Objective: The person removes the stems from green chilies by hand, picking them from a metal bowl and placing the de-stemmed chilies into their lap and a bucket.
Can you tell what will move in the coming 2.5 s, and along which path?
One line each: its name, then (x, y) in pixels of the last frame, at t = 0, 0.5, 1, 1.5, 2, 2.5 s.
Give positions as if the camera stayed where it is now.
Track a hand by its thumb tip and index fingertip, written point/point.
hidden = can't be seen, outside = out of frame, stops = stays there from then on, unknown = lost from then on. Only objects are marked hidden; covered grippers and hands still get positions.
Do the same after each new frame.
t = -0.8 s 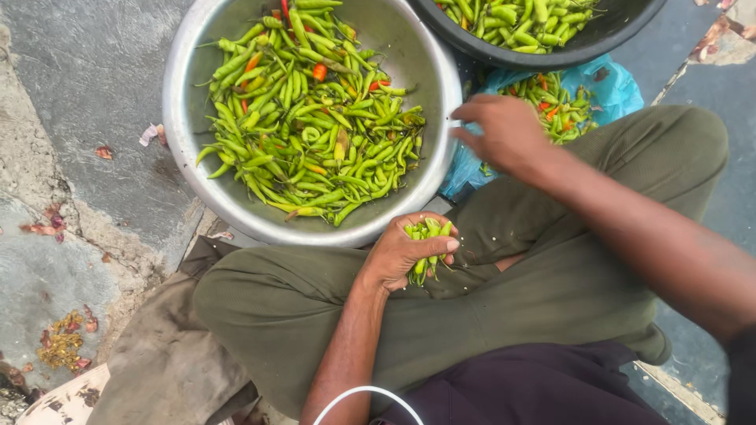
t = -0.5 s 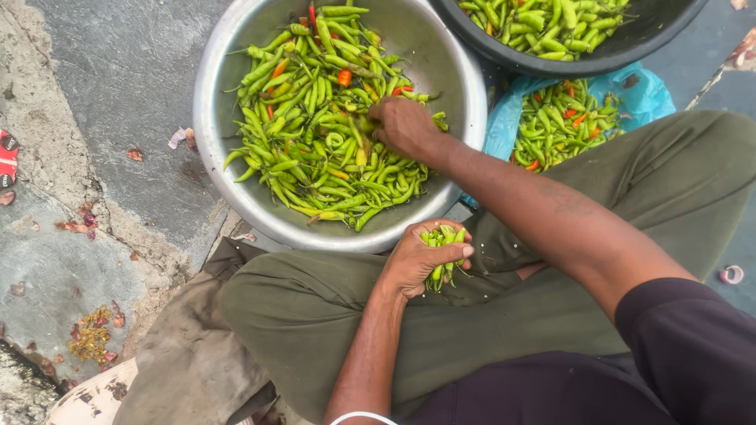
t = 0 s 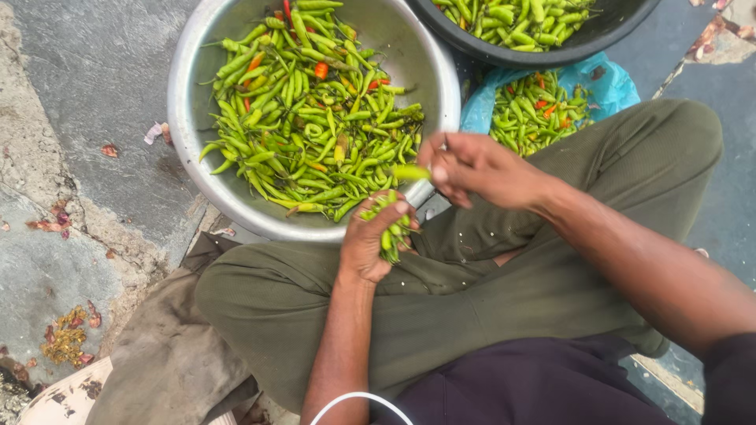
bunch of green chilies: (390, 224) (432, 250) (421, 238) (400, 229) (439, 265) (422, 242)
left hand: (405, 207)/(403, 198) (456, 257)/(453, 245) (445, 233)/(444, 221) (420, 206)/(419, 205) (462, 270)/(460, 259) (447, 239)/(446, 230)
right hand: (436, 175)/(423, 169) (468, 207)/(477, 203) (418, 126)/(409, 118) (450, 189)/(435, 184) (490, 179)/(493, 168) (384, 118)/(393, 111)

